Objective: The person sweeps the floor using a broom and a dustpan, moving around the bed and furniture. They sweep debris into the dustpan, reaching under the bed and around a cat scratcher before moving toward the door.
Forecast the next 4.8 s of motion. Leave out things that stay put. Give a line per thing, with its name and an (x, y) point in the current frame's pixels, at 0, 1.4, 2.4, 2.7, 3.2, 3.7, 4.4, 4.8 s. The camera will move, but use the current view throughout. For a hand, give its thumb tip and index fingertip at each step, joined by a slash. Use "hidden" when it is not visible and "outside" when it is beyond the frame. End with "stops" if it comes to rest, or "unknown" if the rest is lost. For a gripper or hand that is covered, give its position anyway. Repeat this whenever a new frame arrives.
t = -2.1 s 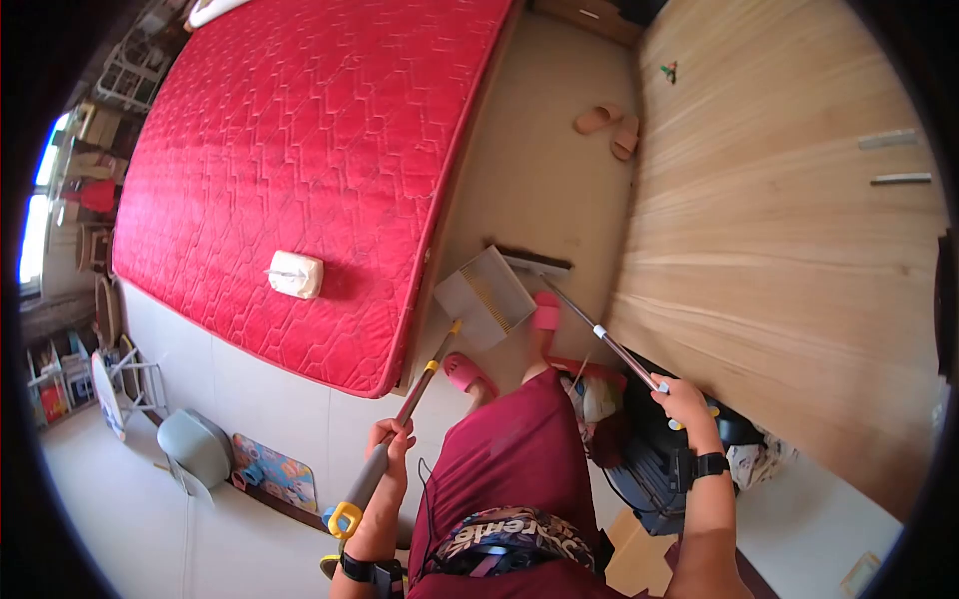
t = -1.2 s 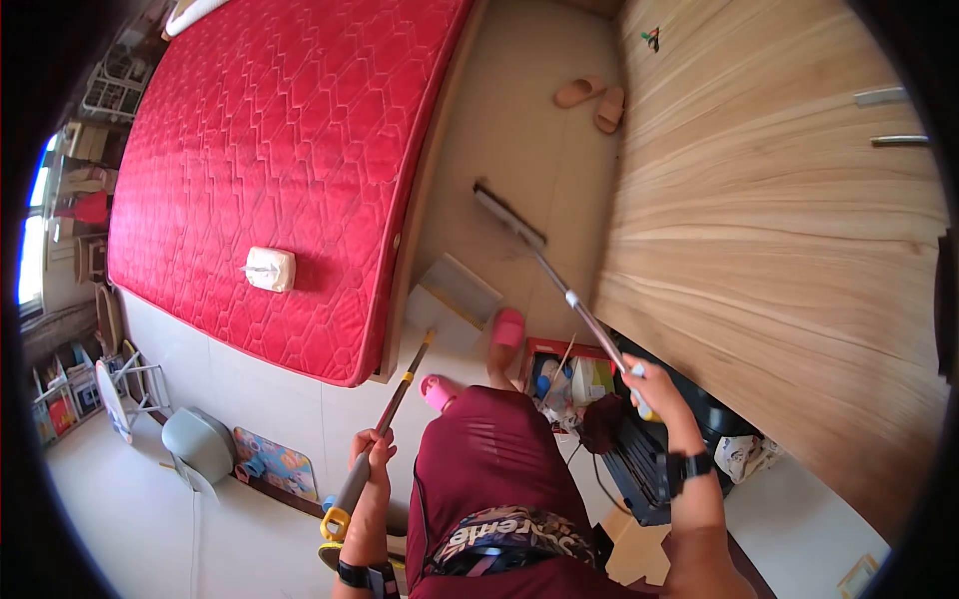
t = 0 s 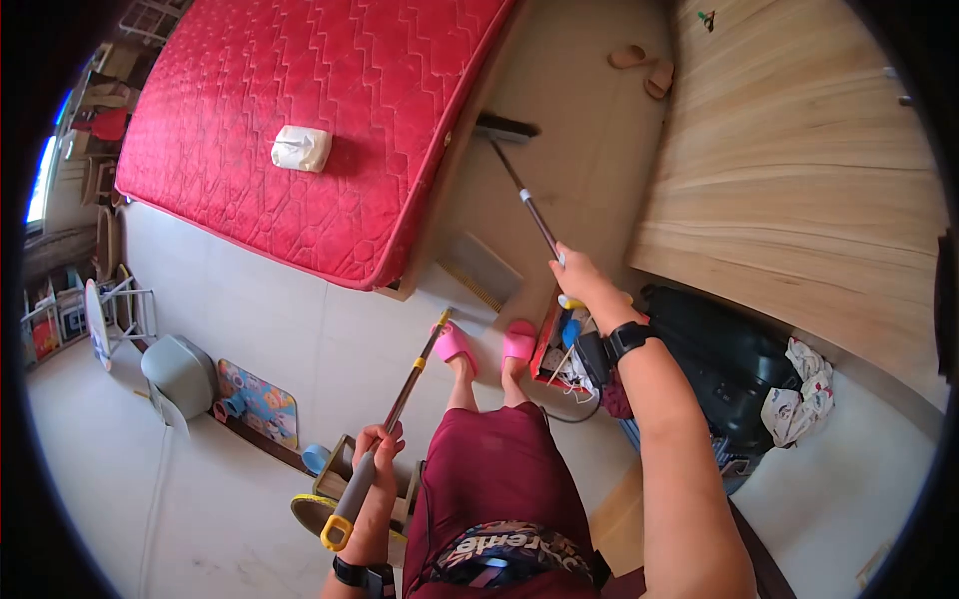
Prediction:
long-handled broom: (529, 202) (541, 307) (530, 382) (543, 366) (482, 434) (490, 431) (497, 432) (537, 463)
gray and yellow long-handled dustpan: (420, 364) (409, 438) (378, 456) (365, 465) (345, 478) (347, 497) (364, 540) (358, 531)
left hand: (385, 436)/(384, 433) (391, 502)/(392, 499) (356, 507)/(359, 501) (344, 512)/(347, 507) (331, 516)/(334, 510) (337, 533)/(340, 529) (351, 580)/(353, 574) (342, 566)/(344, 562)
right hand: (558, 264)/(561, 246) (614, 363)/(604, 339) (559, 451)/(564, 434) (566, 441)/(571, 423) (515, 503)/(520, 487) (531, 489)/(536, 468) (555, 467)/(551, 451) (595, 511)/(595, 492)

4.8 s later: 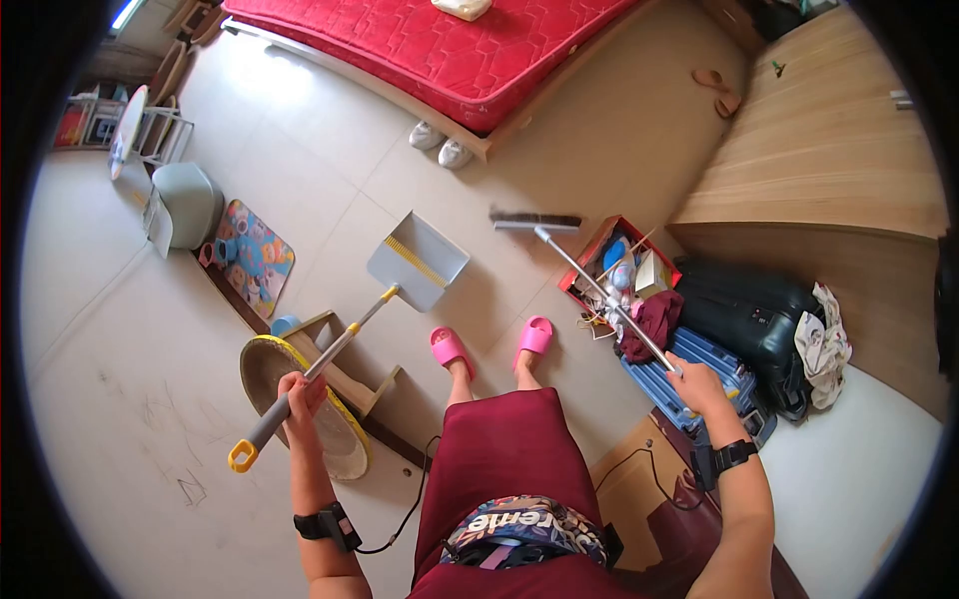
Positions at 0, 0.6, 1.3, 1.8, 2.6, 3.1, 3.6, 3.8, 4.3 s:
long-handled broom: (611, 301) (520, 335) (501, 326) (454, 317) (440, 337) (509, 375) (573, 467) (578, 483) (562, 533)
gray and yellow long-handled dustpan: (354, 329) (333, 321) (312, 307) (322, 291) (329, 298) (333, 326) (359, 375) (359, 397) (411, 470)
left hand: (298, 382)/(303, 379) (286, 361)/(291, 362) (278, 346)/(283, 346) (294, 311)/(299, 314) (300, 312)/(305, 316) (280, 343)/(285, 343) (293, 395)/(297, 392) (298, 411)/(302, 408) (344, 464)/(349, 461)
right hand: (669, 373)/(668, 353) (539, 415)/(545, 403) (510, 406)/(517, 398) (458, 390)/(467, 380) (477, 420)/(477, 405) (537, 457)/(529, 450) (580, 529)/(575, 527) (580, 542)/(575, 540) (556, 574)/(552, 570)

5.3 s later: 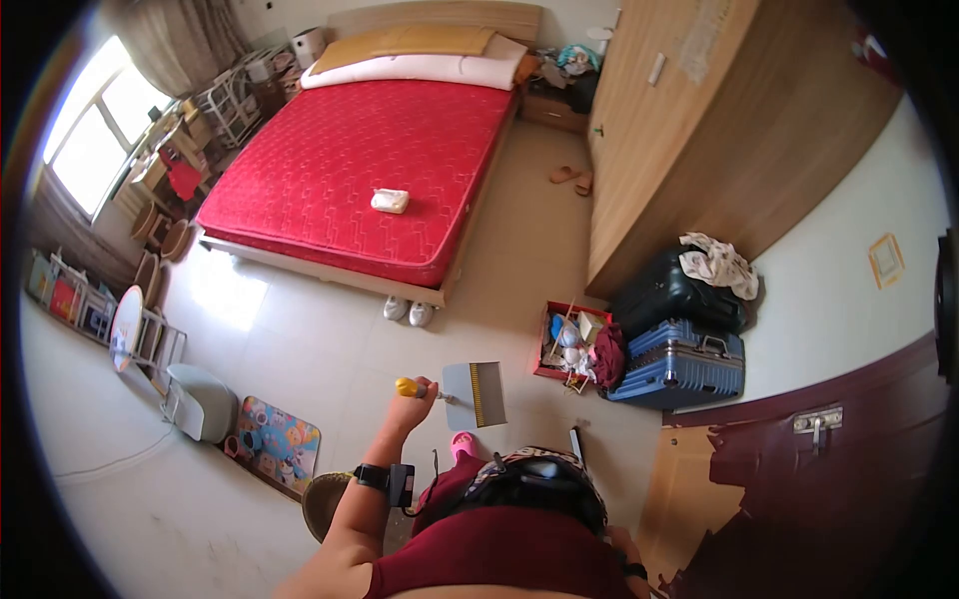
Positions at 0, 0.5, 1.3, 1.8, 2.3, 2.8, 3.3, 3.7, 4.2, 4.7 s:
long-handled broom: (577, 443) (553, 446) hidden hidden (520, 436) (532, 441) (580, 503) (637, 483) (601, 484) (603, 517)
gray and yellow long-handled dustpan: (447, 397) (446, 386) (436, 402) (432, 398) (439, 384) (445, 379) (472, 379) (504, 390) (534, 388) (544, 361)
left hand: (435, 386)/(430, 389) (441, 378)/(433, 385) (430, 393)/(426, 399) (429, 394)/(424, 398) (439, 382)/(434, 386) (444, 378)/(437, 381) (467, 384)/(461, 384) (484, 387)/(479, 388) (511, 377)/(505, 381) (521, 348)/(516, 351)
right hand: (598, 538)/(599, 534) (587, 543)/(586, 542) (577, 515)/(572, 519) (587, 520)/(581, 527) (589, 514)/(578, 526) (577, 528)/(572, 530) (575, 552)/(572, 552) (622, 527)/(625, 526) (586, 529)/(594, 523) (576, 570)/(582, 568)

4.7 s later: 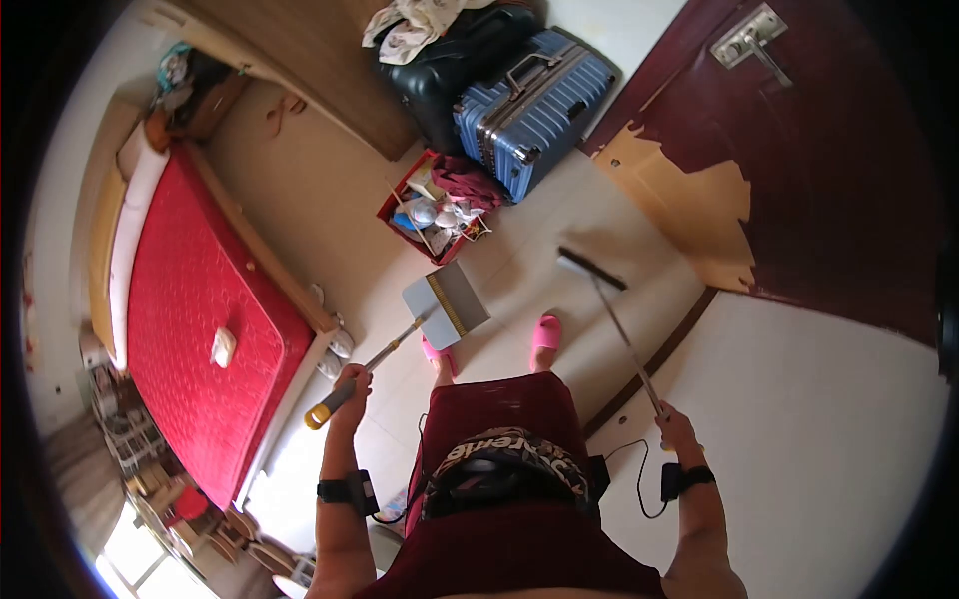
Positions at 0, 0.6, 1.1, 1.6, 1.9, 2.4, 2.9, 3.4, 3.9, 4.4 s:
long-handled broom: (626, 341) (513, 376) (516, 371) (524, 394) (474, 402) (480, 420) (464, 413) (473, 392) (451, 388) (462, 395)
gray and yellow long-handled dustpan: (396, 343) (377, 322) (403, 339) (415, 341) (409, 346) (386, 352) (363, 359) (366, 356) stops
left hand: (366, 373)/(368, 375) (352, 346)/(351, 345) (389, 350)/(387, 349) (395, 337)/(392, 336) (395, 348)/(393, 347) (376, 358)/(375, 352) (360, 361)/(359, 355) (366, 358)/(365, 352) (378, 358)/(375, 353) (369, 356)/(368, 350)
right hand: (654, 417)/(659, 403) (511, 443)/(517, 433) (502, 422)/(509, 413) (519, 452)/(519, 441) (486, 449)/(484, 439) (493, 496)/(500, 479) (506, 481)/(498, 461) (509, 435)/(511, 425) (500, 436)/(493, 418) (531, 469)/(521, 451)

